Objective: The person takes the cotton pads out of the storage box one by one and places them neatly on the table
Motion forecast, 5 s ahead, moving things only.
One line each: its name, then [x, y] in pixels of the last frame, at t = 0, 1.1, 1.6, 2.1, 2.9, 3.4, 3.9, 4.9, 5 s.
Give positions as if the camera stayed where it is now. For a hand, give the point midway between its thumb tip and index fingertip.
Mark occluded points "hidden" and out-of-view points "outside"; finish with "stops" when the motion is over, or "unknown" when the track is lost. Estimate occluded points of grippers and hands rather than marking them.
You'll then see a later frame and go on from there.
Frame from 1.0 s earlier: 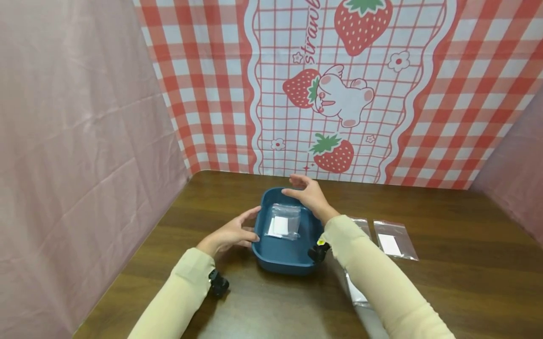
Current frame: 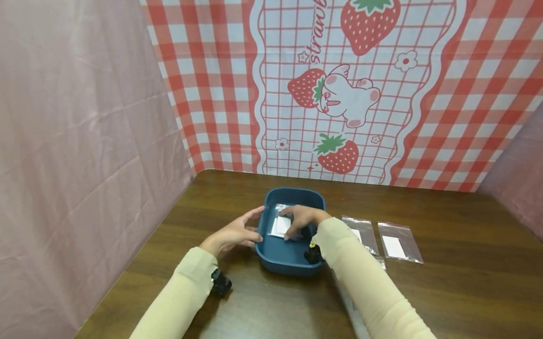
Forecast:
clear zip bag with white cotton pad: [285, 224] [287, 209] [291, 206] [302, 216] [334, 253] [371, 281] [413, 293] [422, 300] [420, 300]
right hand: [286, 224] [287, 209] [291, 205] [302, 215] [331, 247] [360, 271] [404, 287] [413, 297] [411, 297]

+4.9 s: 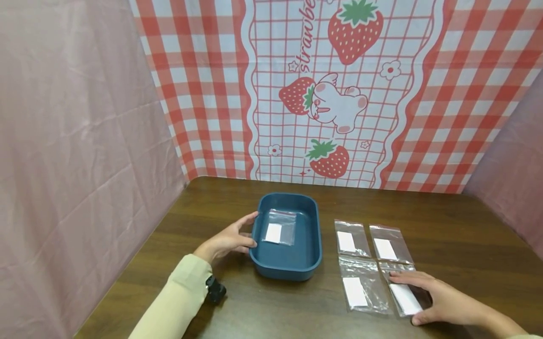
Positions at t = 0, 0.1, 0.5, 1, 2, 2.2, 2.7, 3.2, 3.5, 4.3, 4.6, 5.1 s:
clear zip bag with white cotton pad: [405, 293] [402, 292] [396, 290] [395, 274] stops
right hand: [403, 296] [402, 296] [400, 293] [388, 272] [354, 241] [347, 236] [334, 223] [320, 209] [310, 200] [287, 188] [284, 194] [276, 218]

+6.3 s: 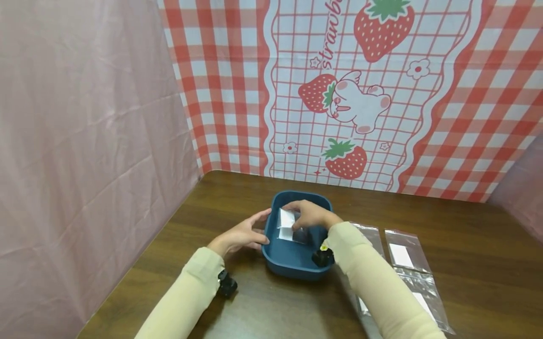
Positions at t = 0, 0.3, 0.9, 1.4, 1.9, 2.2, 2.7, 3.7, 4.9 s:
clear zip bag with white cotton pad: [290, 218] [291, 215] [302, 218] [312, 225] [339, 238] [356, 249] [393, 263] [454, 267] [452, 260]
right hand: [291, 218] [292, 213] [301, 215] [311, 222] [334, 235] [352, 246] [388, 261] [448, 266] [445, 259]

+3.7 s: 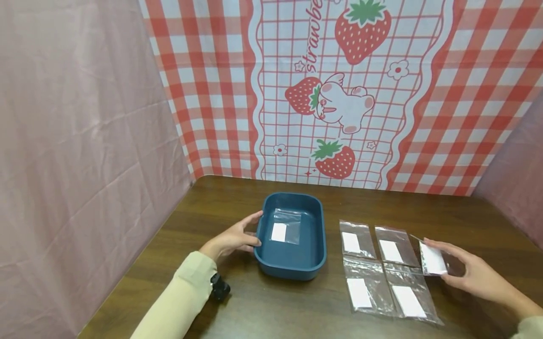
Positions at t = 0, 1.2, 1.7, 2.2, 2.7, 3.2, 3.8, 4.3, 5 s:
right hand: [434, 259] [432, 252] [432, 247] [426, 240] [407, 235] [381, 229] [346, 217] [325, 204] [306, 185]

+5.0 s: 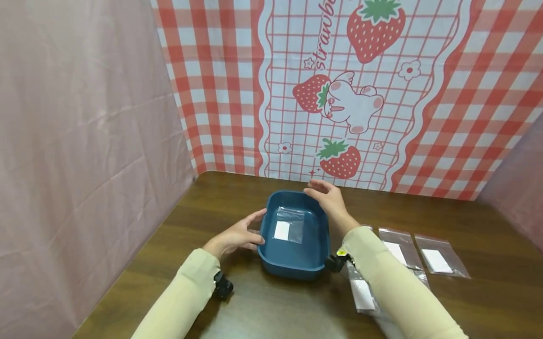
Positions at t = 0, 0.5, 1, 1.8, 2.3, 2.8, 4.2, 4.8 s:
clear zip bag with white cotton pad: [288, 225] [288, 225] [288, 225] [286, 225] [285, 217] [286, 214] [330, 252] [371, 274]
right hand: [312, 185] [301, 187] [288, 214] [290, 225] [288, 216] [291, 213] [336, 251] [375, 274]

